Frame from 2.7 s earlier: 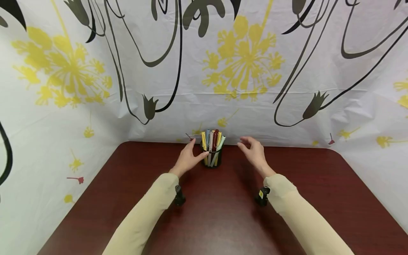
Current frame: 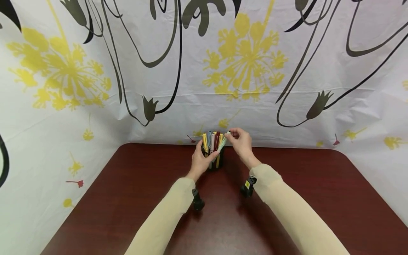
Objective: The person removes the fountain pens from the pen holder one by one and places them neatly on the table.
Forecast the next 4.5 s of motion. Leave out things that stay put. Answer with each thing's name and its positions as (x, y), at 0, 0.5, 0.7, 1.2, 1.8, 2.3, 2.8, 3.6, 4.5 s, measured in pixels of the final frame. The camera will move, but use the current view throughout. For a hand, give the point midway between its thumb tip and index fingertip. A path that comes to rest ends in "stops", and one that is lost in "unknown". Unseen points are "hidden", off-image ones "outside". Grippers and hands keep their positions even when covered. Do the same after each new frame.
pale green fountain pen: (220, 147) (227, 138) (232, 137) (241, 137) (244, 149) (242, 153) stops
right hand: (231, 133) (243, 125) (251, 126) (262, 132) (263, 144) (261, 150) (260, 152) stops

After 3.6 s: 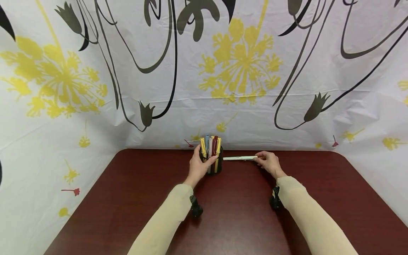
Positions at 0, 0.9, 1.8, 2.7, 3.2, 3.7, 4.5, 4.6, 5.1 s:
right hand: (258, 158) (258, 158) (258, 159) (258, 159) (258, 157) (241, 142) (223, 139) stops

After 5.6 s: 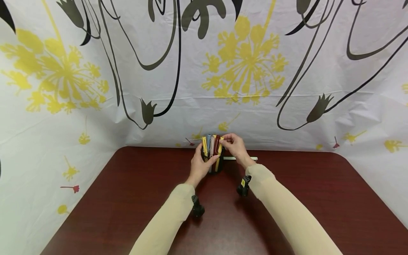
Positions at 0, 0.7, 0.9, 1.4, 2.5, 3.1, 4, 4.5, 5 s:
yellow fountain pen: (219, 154) (222, 148) (223, 145) (229, 141) (247, 154) (245, 160) (243, 163) stops
right hand: (224, 140) (229, 133) (231, 131) (242, 127) (265, 147) (263, 154) (260, 162) stops

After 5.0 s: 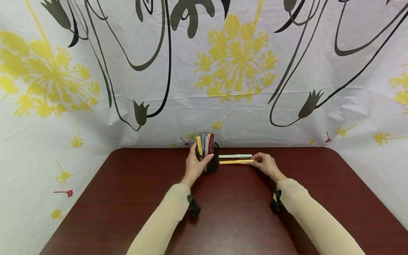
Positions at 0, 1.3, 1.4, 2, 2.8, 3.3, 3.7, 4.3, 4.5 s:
right hand: (255, 162) (255, 162) (255, 162) (255, 162) (255, 162) (254, 153) (236, 142) (220, 139) (217, 139)

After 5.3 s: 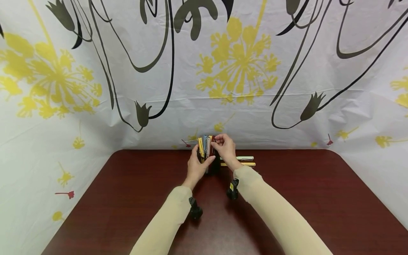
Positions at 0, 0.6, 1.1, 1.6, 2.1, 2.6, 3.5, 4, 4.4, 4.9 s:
dark red fountain pen: (212, 152) (212, 151) (215, 148) (223, 142) (237, 140) (247, 150) (242, 168) (240, 170) stops
right hand: (217, 141) (217, 140) (224, 136) (237, 131) (257, 131) (269, 143) (262, 160) (260, 165) (258, 167) (259, 168)

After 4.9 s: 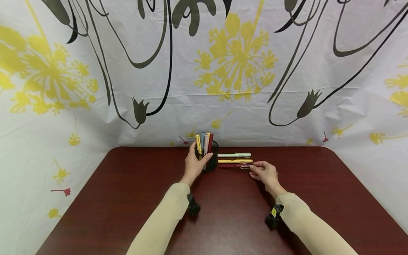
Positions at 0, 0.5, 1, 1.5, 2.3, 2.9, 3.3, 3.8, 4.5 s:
right hand: (256, 165) (255, 166) (255, 167) (254, 169) (255, 167) (255, 167) (255, 166) (258, 163) (237, 146)

